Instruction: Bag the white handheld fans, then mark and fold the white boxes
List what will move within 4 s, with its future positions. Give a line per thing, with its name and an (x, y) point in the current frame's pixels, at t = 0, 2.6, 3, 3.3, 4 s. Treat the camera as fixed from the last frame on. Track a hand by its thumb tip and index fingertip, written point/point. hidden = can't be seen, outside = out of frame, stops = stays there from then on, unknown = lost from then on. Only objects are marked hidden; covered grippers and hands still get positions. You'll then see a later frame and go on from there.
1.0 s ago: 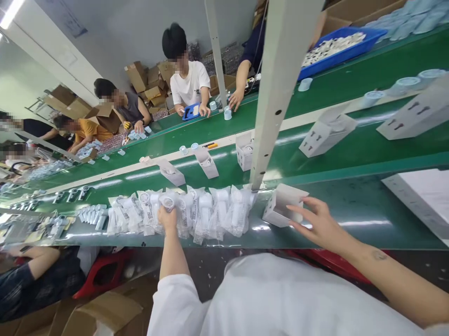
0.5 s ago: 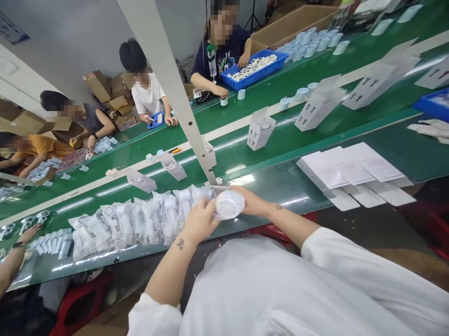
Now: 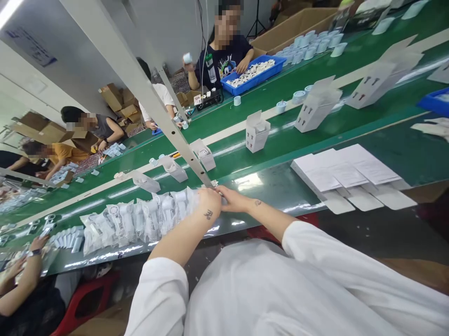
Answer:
bagged white handheld fan: hidden hidden hidden (114, 217) (214, 192)
white fan box: (220, 196) (134, 190) stops

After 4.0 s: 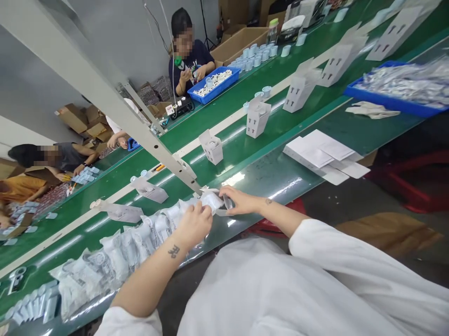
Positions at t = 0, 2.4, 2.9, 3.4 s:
bagged white handheld fan: hidden (124, 256) (123, 251) (140, 242)
white fan box: (222, 203) (97, 224) stops
left hand: (207, 218)/(211, 217) (106, 228)/(110, 227) (123, 254)/(117, 257) (139, 251)/(133, 244)

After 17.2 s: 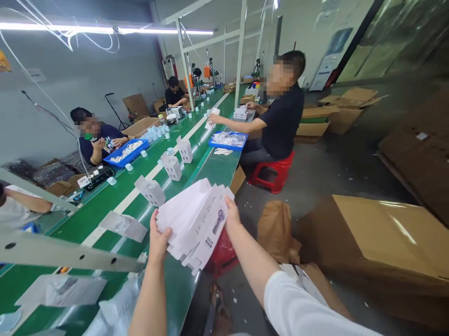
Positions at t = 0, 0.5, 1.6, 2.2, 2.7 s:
stack of flat white boxes: (194, 222) (192, 226) (189, 217) (185, 220) (184, 213)
left hand: (166, 228)/(156, 211) (167, 234)/(167, 230) (163, 249)/(163, 249) (164, 255)/(164, 256) (188, 222)/(163, 219)
right hand: (221, 196)/(217, 192) (210, 204)/(207, 197) (199, 220)/(179, 207) (200, 218)/(183, 210) (194, 210)/(187, 209)

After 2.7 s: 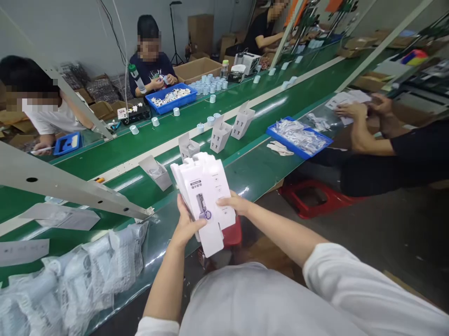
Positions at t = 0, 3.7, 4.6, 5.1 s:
stack of flat white boxes: (204, 199) (214, 196) stops
thin pen with black cap: hidden (302, 133) (230, 186) (226, 190)
left hand: (205, 214)/(181, 191) (214, 198)/(201, 200) (208, 205)/(202, 205) (210, 204)/(204, 205)
right hand: (217, 204)/(209, 195) (300, 127)/(307, 129) (217, 191)/(221, 192) (215, 195)/(220, 196)

